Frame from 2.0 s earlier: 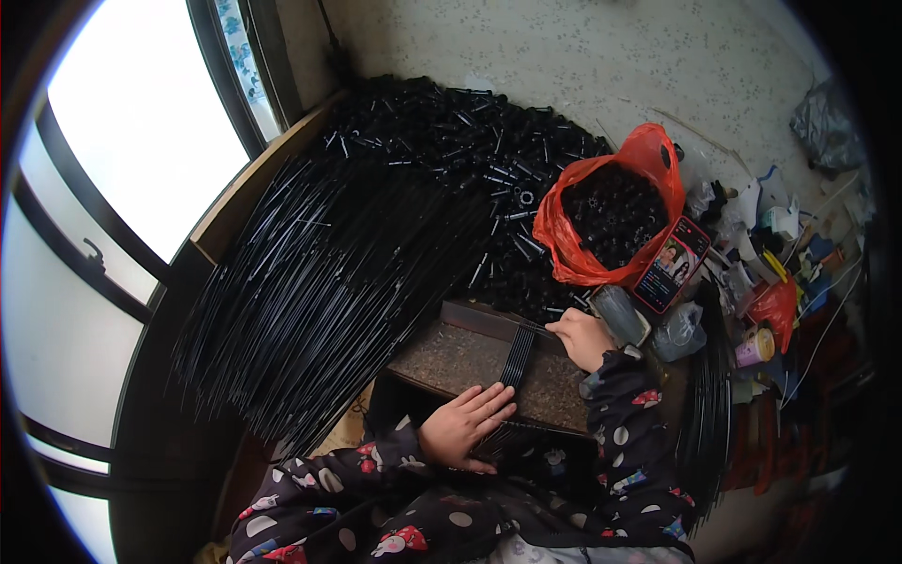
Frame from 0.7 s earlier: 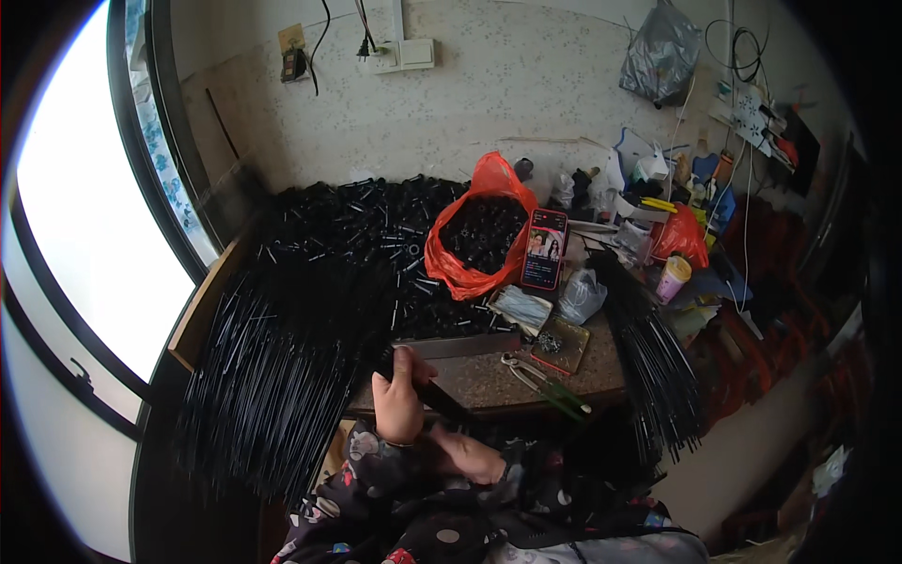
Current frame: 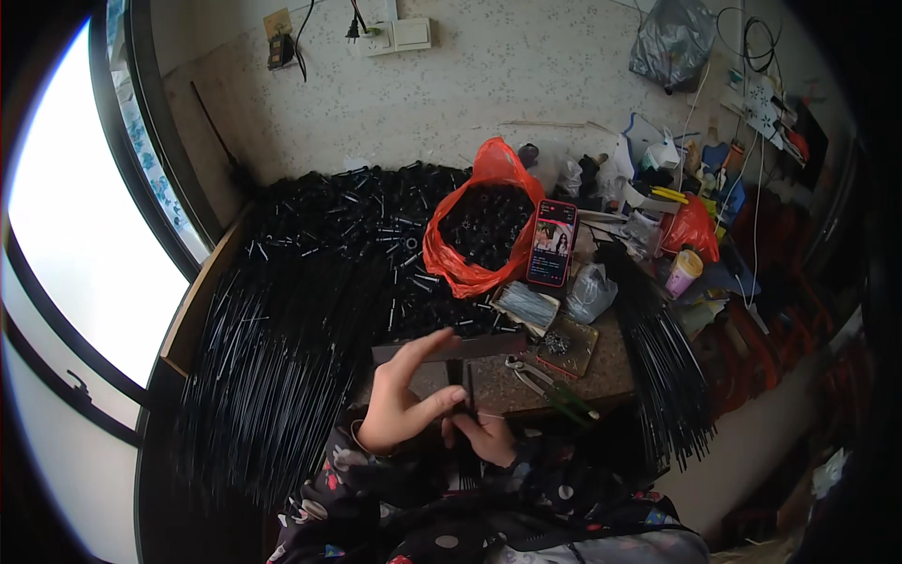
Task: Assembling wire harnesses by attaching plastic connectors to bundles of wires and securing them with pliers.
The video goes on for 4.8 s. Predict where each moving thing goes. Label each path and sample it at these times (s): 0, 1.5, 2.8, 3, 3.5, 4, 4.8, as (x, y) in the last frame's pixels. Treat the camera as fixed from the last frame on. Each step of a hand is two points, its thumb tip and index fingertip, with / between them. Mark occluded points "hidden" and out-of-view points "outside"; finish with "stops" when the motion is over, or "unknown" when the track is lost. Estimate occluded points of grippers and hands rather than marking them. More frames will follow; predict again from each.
bundle of thin black rods: (467, 416) (469, 448) (474, 444) (466, 454) (463, 467) (456, 473) (453, 470)
black plastic tube connector: hidden hidden (420, 386) (413, 378) (405, 426) (406, 420) (424, 429)
left hand: (454, 389)/(445, 354) (402, 333)/(403, 328) (430, 384)/(425, 379) (429, 368)/(432, 374) (427, 430)/(432, 418) (434, 429)/(439, 416) (440, 431)/(436, 413)
right hand: (456, 414)/(441, 410) (472, 412)/(461, 409) (478, 407)/(473, 405) (467, 416)/(463, 413) (468, 419)/(465, 417) (454, 430)/(460, 422) (454, 426)/(453, 423)

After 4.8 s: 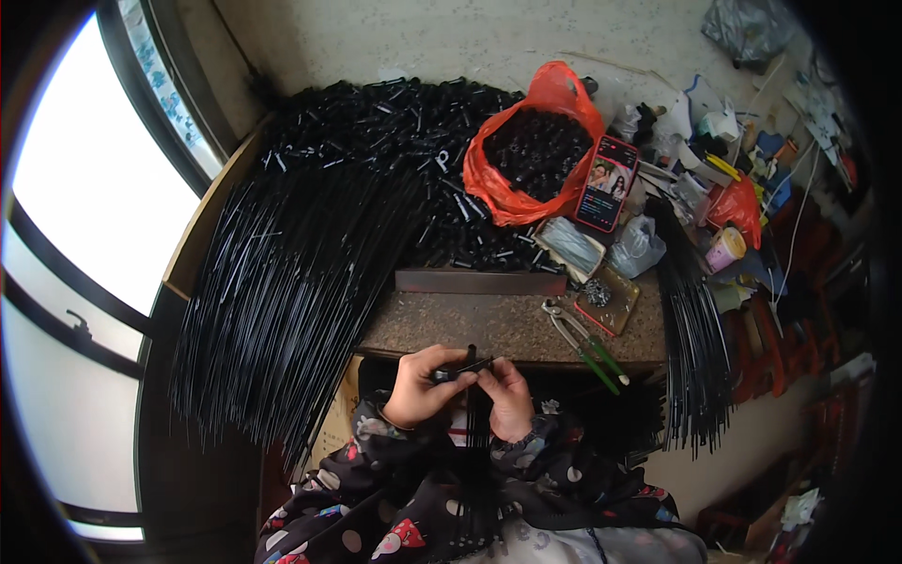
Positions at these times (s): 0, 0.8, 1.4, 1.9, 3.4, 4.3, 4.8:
bundle of thin black rods: (478, 420) (473, 438) (476, 430) (469, 433) (482, 439) (477, 431) (456, 378)
black plastic tube connector: (452, 371) (443, 382) (480, 336) (470, 344) (500, 360) (476, 394) (471, 355)
left hand: (470, 375)/(468, 354) (455, 404)/(454, 396) (471, 336)/(491, 331) (475, 361)/(468, 344) (486, 401)/(489, 375) (457, 408)/(466, 382) (479, 386)/(475, 358)
right hand: (485, 370)/(484, 367) (479, 399)/(457, 397) (484, 384)/(478, 382) (477, 385)/(470, 384) (500, 393)/(485, 377) (479, 415)/(471, 406) (477, 386)/(480, 372)

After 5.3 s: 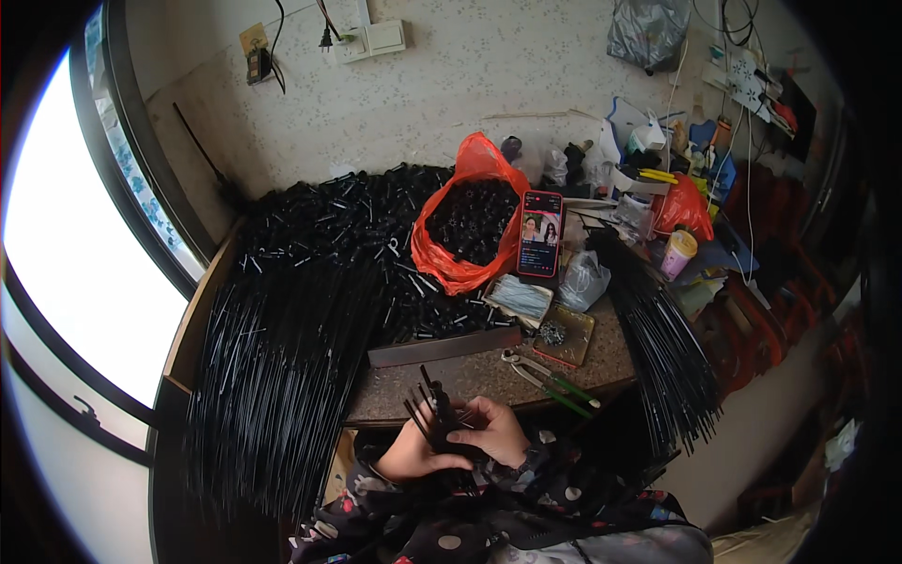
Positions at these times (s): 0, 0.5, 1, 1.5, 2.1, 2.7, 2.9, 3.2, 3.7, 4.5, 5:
bundle of thin black rods: (443, 434) (431, 417) (428, 409) (402, 416) (384, 392) (347, 410) (350, 425) (358, 405) (367, 393) (374, 397) (359, 401)
green-handled pliers: (548, 382) (548, 382) (548, 382) (548, 382) (485, 415) (453, 419) (451, 467) (460, 430) (467, 427) (467, 447) (457, 436)
black plastic tube connector: (441, 403) (433, 399) (428, 397) (402, 397) (388, 375) (338, 390) (339, 403) (353, 387) (365, 368) (382, 380) (352, 379)
left hand: (459, 445)/(456, 411) (460, 427)/(455, 412) (455, 420)/(457, 401) (440, 424)/(429, 412) (437, 429)/(392, 336) (413, 434)/(379, 361) (404, 468)/(401, 386) (422, 444)/(395, 381) (428, 447)/(409, 370) (427, 423)/(402, 391) (421, 414)/(398, 375)
right hand: (448, 436)/(458, 424) (448, 427)/(457, 414) (447, 425)/(449, 405) (554, 404)/(556, 375) (529, 448)/(521, 433) (496, 449)/(500, 406) (488, 507)/(475, 500) (509, 460)/(498, 428) (505, 464)/(498, 434) (490, 478)/(462, 445) (464, 468)/(465, 448)

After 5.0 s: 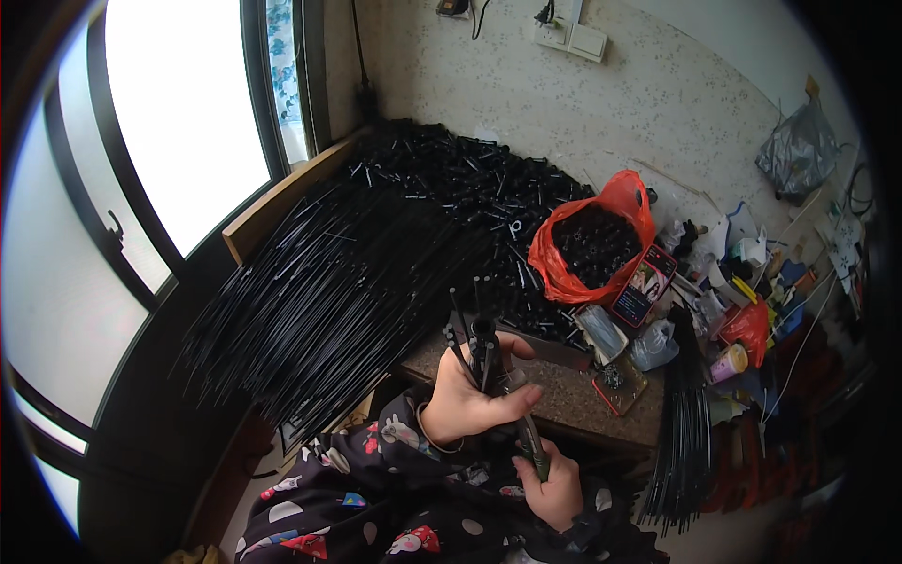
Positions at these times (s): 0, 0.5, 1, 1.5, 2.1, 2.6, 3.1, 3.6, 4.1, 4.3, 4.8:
bundle of thin black rods: (479, 361) (455, 362) (467, 351) (462, 361) (480, 364) (490, 358) (491, 369) (486, 360) (502, 365) (500, 360) (548, 395)
green-handled pliers: (530, 430) (559, 404) (555, 404) (516, 421) (548, 418) (551, 421) (528, 446) (613, 372) (583, 369) (581, 371) (655, 360)
black plastic tube connector: (483, 337) (461, 343) (480, 334) (477, 342) (494, 350) (509, 349) (510, 354) (485, 348) (505, 353) (503, 353) (557, 392)
left hand: (538, 398)/(529, 353) (492, 393)/(491, 373) (483, 380)/(487, 364) (505, 373)/(501, 352) (524, 423)/(510, 360) (525, 431)/(523, 355) (540, 411)/(528, 366) (540, 395)/(528, 347) (541, 401)/(534, 355) (540, 400)/(533, 358) (573, 430)/(577, 381)
right hand: (513, 461)/(522, 444) (559, 476)/(559, 445) (601, 445)/(597, 427) (532, 462)/(544, 423) (572, 444)/(582, 414) (561, 438)/(578, 415) (523, 483)/(506, 455) (592, 404)/(599, 400) (605, 389)/(607, 380) stops

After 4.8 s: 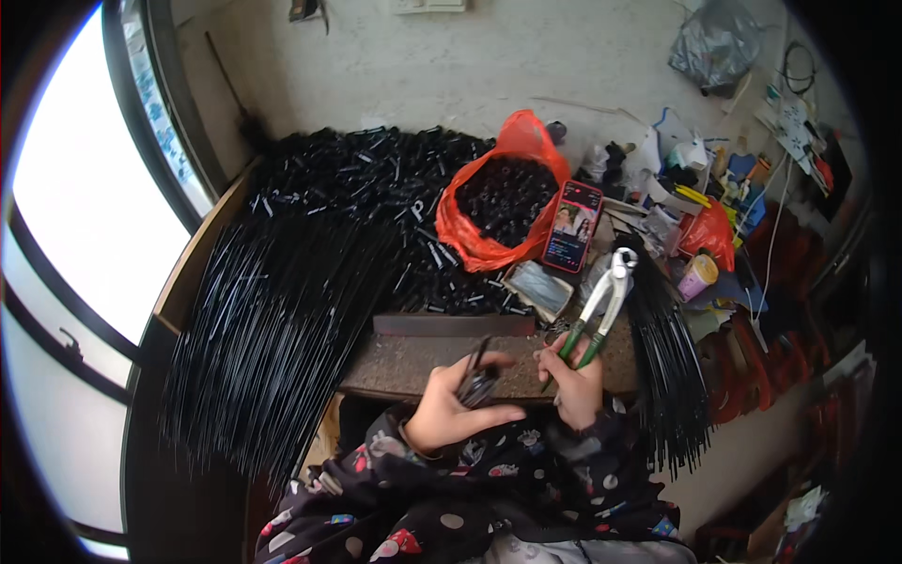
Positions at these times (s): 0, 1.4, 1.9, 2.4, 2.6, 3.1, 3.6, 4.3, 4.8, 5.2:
bundle of thin black rods: (475, 386) (416, 365) (423, 376) (385, 386) (404, 387) (380, 412) (431, 401) (504, 426) (504, 418) (524, 371)
green-handled pliers: (600, 307) (485, 429) (499, 435) (478, 439) (481, 443) (525, 373) (542, 351) stops
black plastic tube connector: (485, 381) (417, 342) (432, 363) (389, 365) (414, 376) (386, 411) hidden hidden hidden hidden
left hand: (515, 417)/(505, 362) (468, 401)/(454, 363) (466, 394)/(442, 380) (457, 406)/(427, 375) (464, 400)/(438, 377) (419, 418)/(398, 406) (228, 373)/(252, 390) (480, 414)/(484, 404) (504, 394)/(498, 387) (479, 214)/(484, 201)
right hand: (545, 355)/(555, 346) (492, 463)/(476, 441) (513, 461)/(504, 445) (485, 462)/(480, 423) (481, 469)/(479, 431) (531, 394)/(551, 384) (570, 423)/(575, 354) (539, 398)/(536, 385) (531, 390)/(525, 381) (555, 338)/(550, 331)

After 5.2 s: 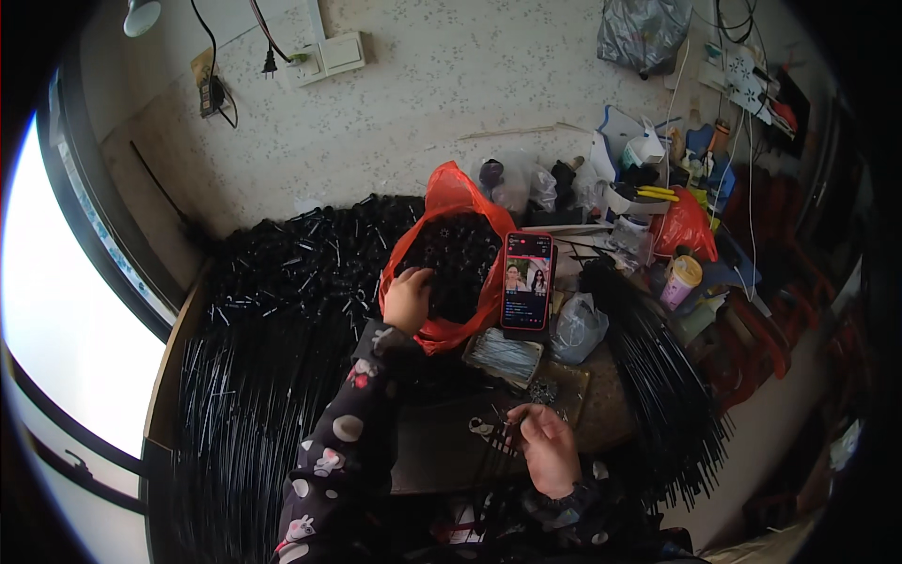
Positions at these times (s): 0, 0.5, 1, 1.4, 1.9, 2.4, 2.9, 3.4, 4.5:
bundle of thin black rods: (493, 462) (501, 459) (441, 467) stops
left hand: (427, 287)/(430, 272) (429, 282)/(418, 262) (462, 480)/(467, 461) stops
right hand: (522, 422)/(516, 414) (524, 418)/(514, 410) (536, 351)/(534, 324) (527, 343)/(521, 319) (545, 338)/(545, 322) (538, 337)/(537, 316) (540, 328)/(538, 307) (528, 327)/(523, 305) (522, 324)/(518, 304)

